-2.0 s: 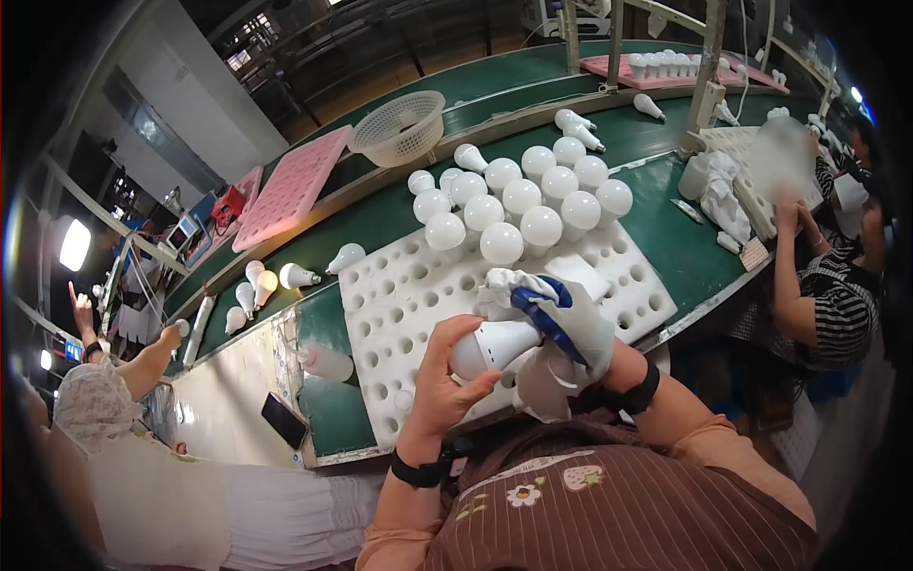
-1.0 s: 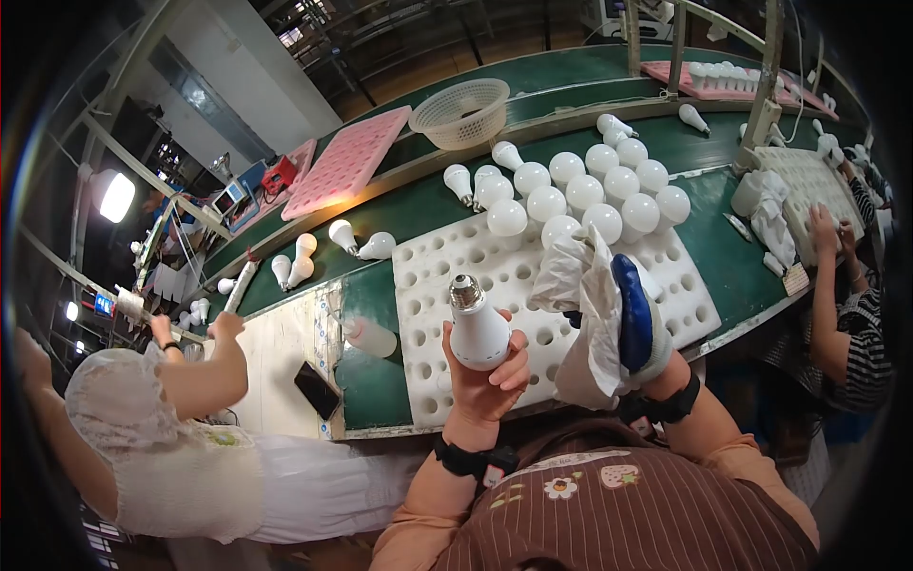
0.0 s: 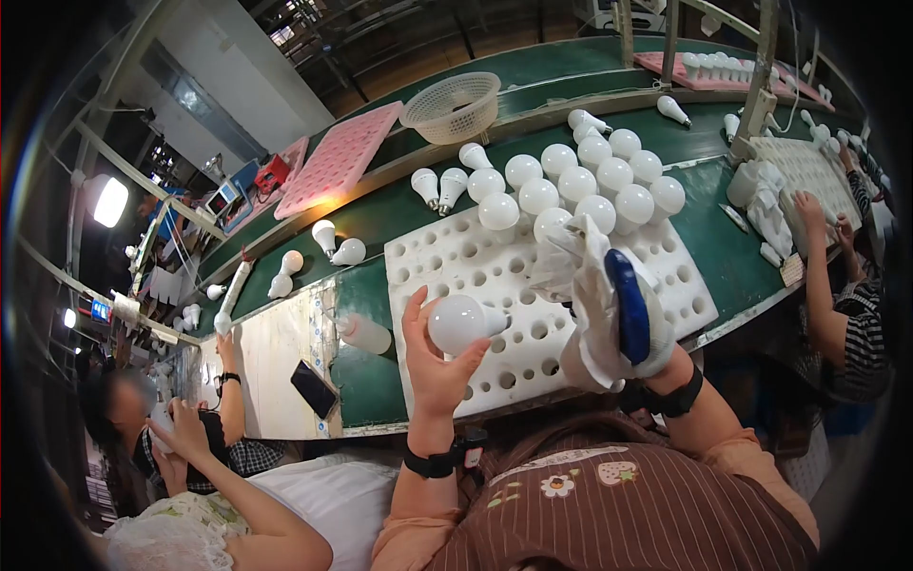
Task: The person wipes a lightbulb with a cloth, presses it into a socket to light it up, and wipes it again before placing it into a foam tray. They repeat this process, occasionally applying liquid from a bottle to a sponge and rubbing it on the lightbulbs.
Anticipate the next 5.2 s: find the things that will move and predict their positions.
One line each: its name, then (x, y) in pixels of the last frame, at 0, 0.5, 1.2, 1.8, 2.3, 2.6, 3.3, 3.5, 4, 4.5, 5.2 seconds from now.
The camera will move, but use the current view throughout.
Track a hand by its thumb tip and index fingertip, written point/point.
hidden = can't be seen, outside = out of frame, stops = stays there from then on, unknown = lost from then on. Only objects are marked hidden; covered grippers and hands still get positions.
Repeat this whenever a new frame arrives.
white LED lightbulb: (464, 324) (531, 330) (319, 248) stops
white LED lightbulb: (498, 213) (498, 213) (498, 211) (477, 291) (509, 366) (476, 330) (504, 329) (500, 326) (493, 324) (492, 321) (477, 330)
white wiping cloth: (588, 300) (570, 354) (560, 354) (570, 345) (562, 348) (546, 366) (563, 341) (555, 344) (546, 344) (546, 345) (540, 361)
left hand: (482, 339)/(425, 294) (550, 352)/(495, 279) (497, 216)/(463, 201) (476, 257)/(481, 245) (487, 322)/(527, 303) (476, 328)/(483, 288) (502, 340)/(494, 294) (491, 326)/(486, 293) stops
right hand: (623, 276)/(591, 252) (549, 301)/(541, 277) (557, 323)/(550, 291) (580, 293)/(566, 266) (545, 292)/(535, 283) (561, 312)/(549, 273) (568, 306)/(565, 278) (554, 313)/(552, 283) (550, 326)/(548, 284) (548, 331)/(543, 285) (553, 338)/(536, 310)

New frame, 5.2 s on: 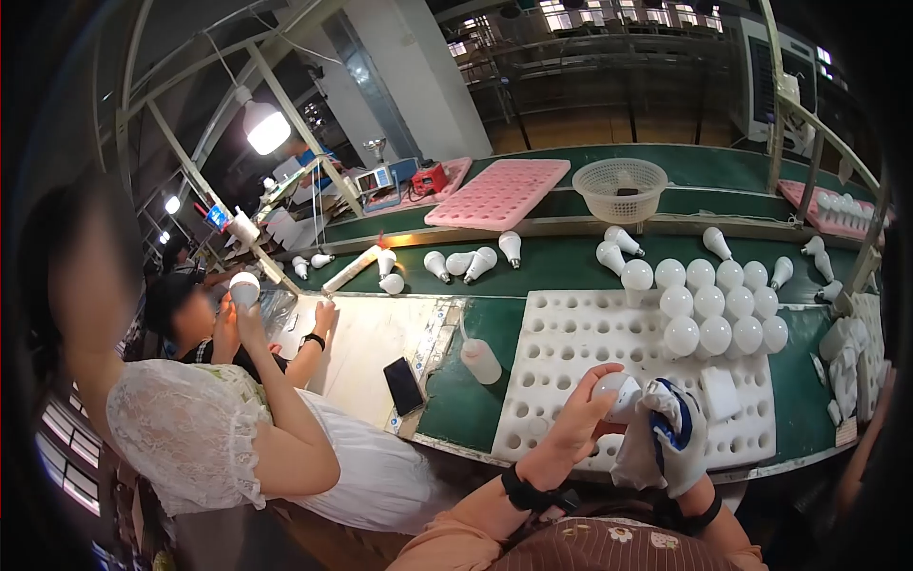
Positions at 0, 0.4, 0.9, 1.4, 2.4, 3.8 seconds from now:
left hand: (614, 396)/(618, 367) (615, 416)/(622, 368) (619, 419)/(622, 366) (621, 416)/(622, 367) (613, 409)/(624, 377) (614, 408)/(618, 376)

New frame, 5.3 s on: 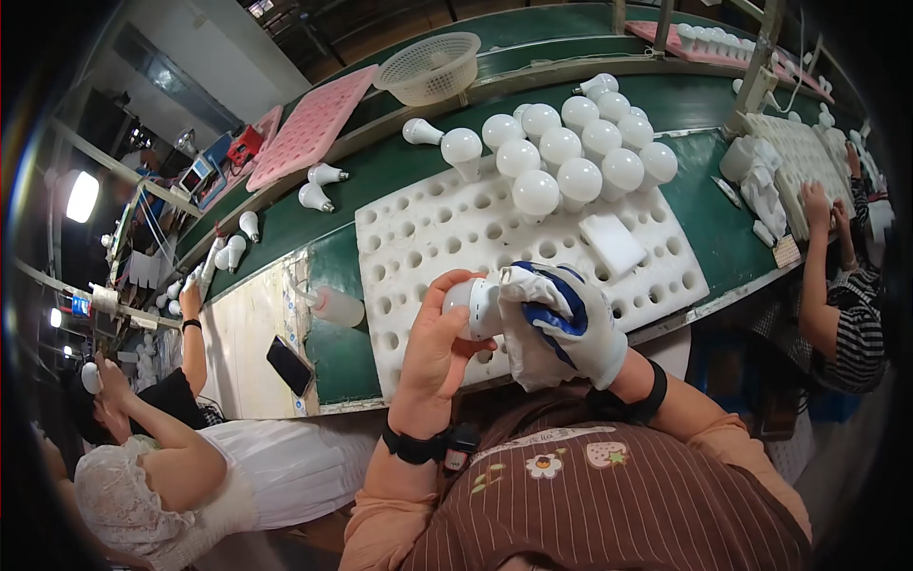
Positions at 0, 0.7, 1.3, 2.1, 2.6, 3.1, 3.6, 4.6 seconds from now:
white LED lightbulb: (475, 308) (477, 305) (532, 293) (549, 296) (548, 292) (484, 294) (458, 315) (479, 301)
white wiping cloth: (531, 333) (536, 327) (562, 340) (562, 340) (562, 340) (562, 340) (480, 335) (525, 265)
white sponge block: (612, 244) (612, 244) (623, 245) (582, 287) (576, 286) (628, 254) stops
left hand: (467, 316)/(464, 271) (479, 327)/(462, 270) (528, 323)/(497, 261) (552, 321)/(538, 267) (550, 317)/(538, 263) (478, 323)/(460, 261) (465, 311)/(489, 293) (459, 320)/(455, 267)
right hand: (532, 315)/(525, 266) (535, 299)/(530, 259) (607, 258)/(595, 227) (587, 306)/(573, 276) (579, 307)/(566, 274) (566, 298)/(558, 252) (494, 334)/(469, 292) (505, 330)/(495, 283)

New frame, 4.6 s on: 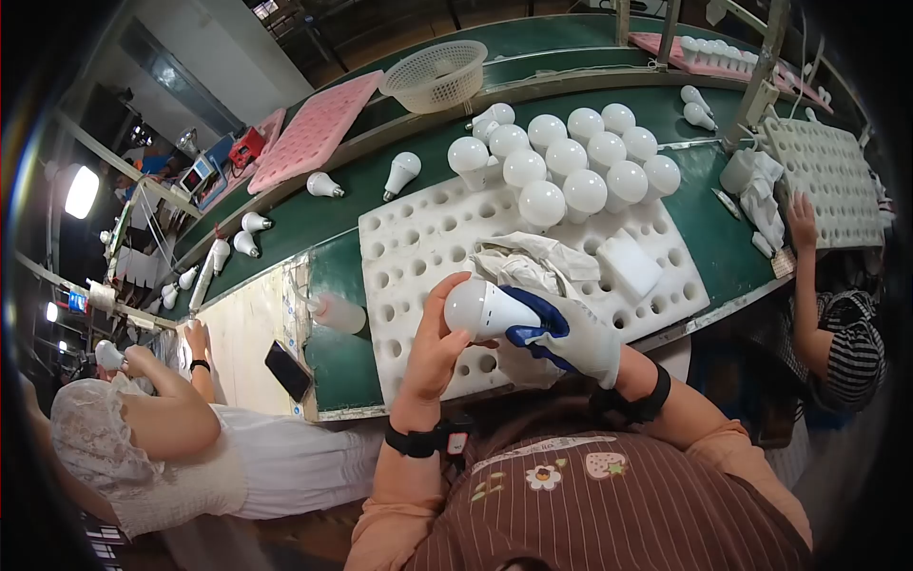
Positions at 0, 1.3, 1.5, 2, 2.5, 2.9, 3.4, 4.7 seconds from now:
white LED lightbulb: (486, 310) (489, 326) (488, 326) (488, 327) (488, 327) (492, 327) (488, 314) (490, 313)
left hand: (468, 328)/(462, 275) (475, 322)/(476, 298) (477, 325)/(475, 299) (476, 330)/(470, 296) (475, 331)/(472, 297) (476, 322)/(474, 298) (483, 319)/(479, 298) (487, 323)/(472, 308)
right hand: (512, 339)/(502, 292) (511, 350)/(505, 304) (511, 351)/(507, 306) (510, 356)/(507, 307) (510, 357)/(508, 307) (506, 356)/(504, 306) (508, 343)/(508, 294) (504, 340)/(504, 295)

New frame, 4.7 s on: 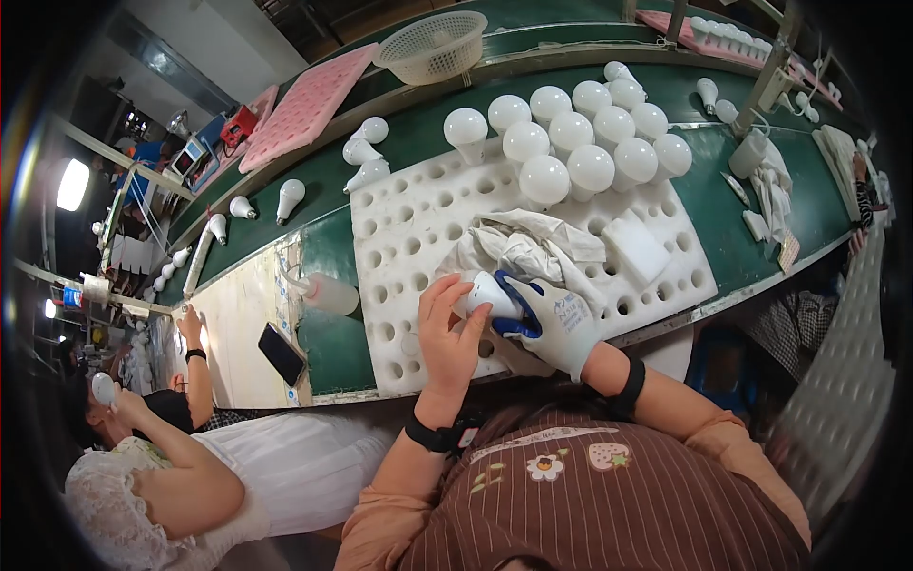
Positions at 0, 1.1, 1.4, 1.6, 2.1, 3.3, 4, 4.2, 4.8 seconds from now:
white LED lightbulb: (488, 295) (488, 287) (489, 286) (487, 289) (541, 275) (564, 284) (547, 275) (546, 274) (445, 279)
white wiping cloth: (534, 254) (534, 254) (534, 254) (534, 254) (534, 254) (534, 254) (534, 254) (534, 254) (537, 308)
white sponge block: (636, 246) (636, 246) (636, 246) (636, 246) (636, 239) (596, 271) (574, 260) (608, 237) (644, 254)
left hand: (484, 306)/(468, 290) (474, 308)/(463, 293) (479, 309)/(467, 295) (482, 310)/(462, 280) (552, 310)/(517, 248) (565, 315)/(553, 257) (519, 262)/(549, 264) (509, 265)/(554, 273) (397, 274)/(453, 273)
right hand: (502, 325)/(503, 277) (507, 317)/(508, 270) (510, 314)/(509, 267) (514, 310)/(512, 267) (616, 255)/(613, 223) (598, 296)/(594, 255) (592, 296)/(582, 248) (617, 259)/(604, 214) (523, 289)/(510, 252)

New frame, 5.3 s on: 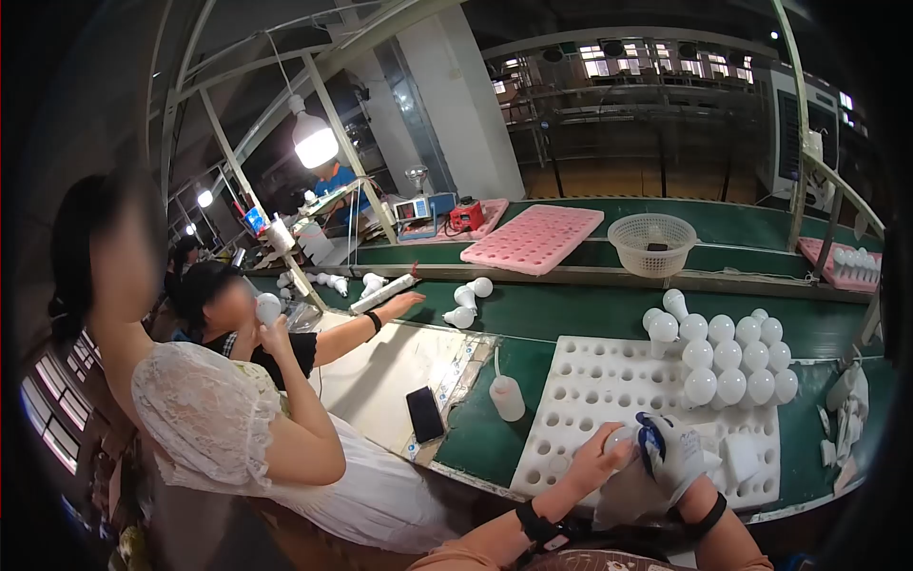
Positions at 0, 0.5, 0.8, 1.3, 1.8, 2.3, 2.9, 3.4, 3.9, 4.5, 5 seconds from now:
white LED lightbulb: (623, 444) (590, 417) (623, 446) (633, 440) (634, 436) (636, 442) (638, 442) (637, 441) (632, 440) (627, 439) (617, 436)
white wiping cloth: (632, 485) (643, 476) (653, 451) (682, 453) (678, 461) (667, 474) (667, 478) (660, 482) (658, 479) (652, 480) (676, 464)
left hand: (624, 441)/(625, 430) (568, 409)/(584, 408) (607, 426)/(631, 427) (609, 418)/(653, 439) (624, 450)/(630, 413) (625, 440)/(631, 414) (630, 446)/(632, 413) (630, 451)/(634, 414) (627, 447)/(634, 415) (621, 442)/(627, 409) (620, 463)/(617, 405)
right hand: (643, 441)/(643, 418) (649, 459)/(662, 421) (659, 436)/(664, 413) (695, 402)/(689, 381) (684, 430)/(685, 409) (669, 469)/(682, 432) (669, 470)/(682, 433) (664, 474)/(679, 437) (658, 476)/(674, 439) (655, 475)/(669, 440) (688, 450)/(696, 414)

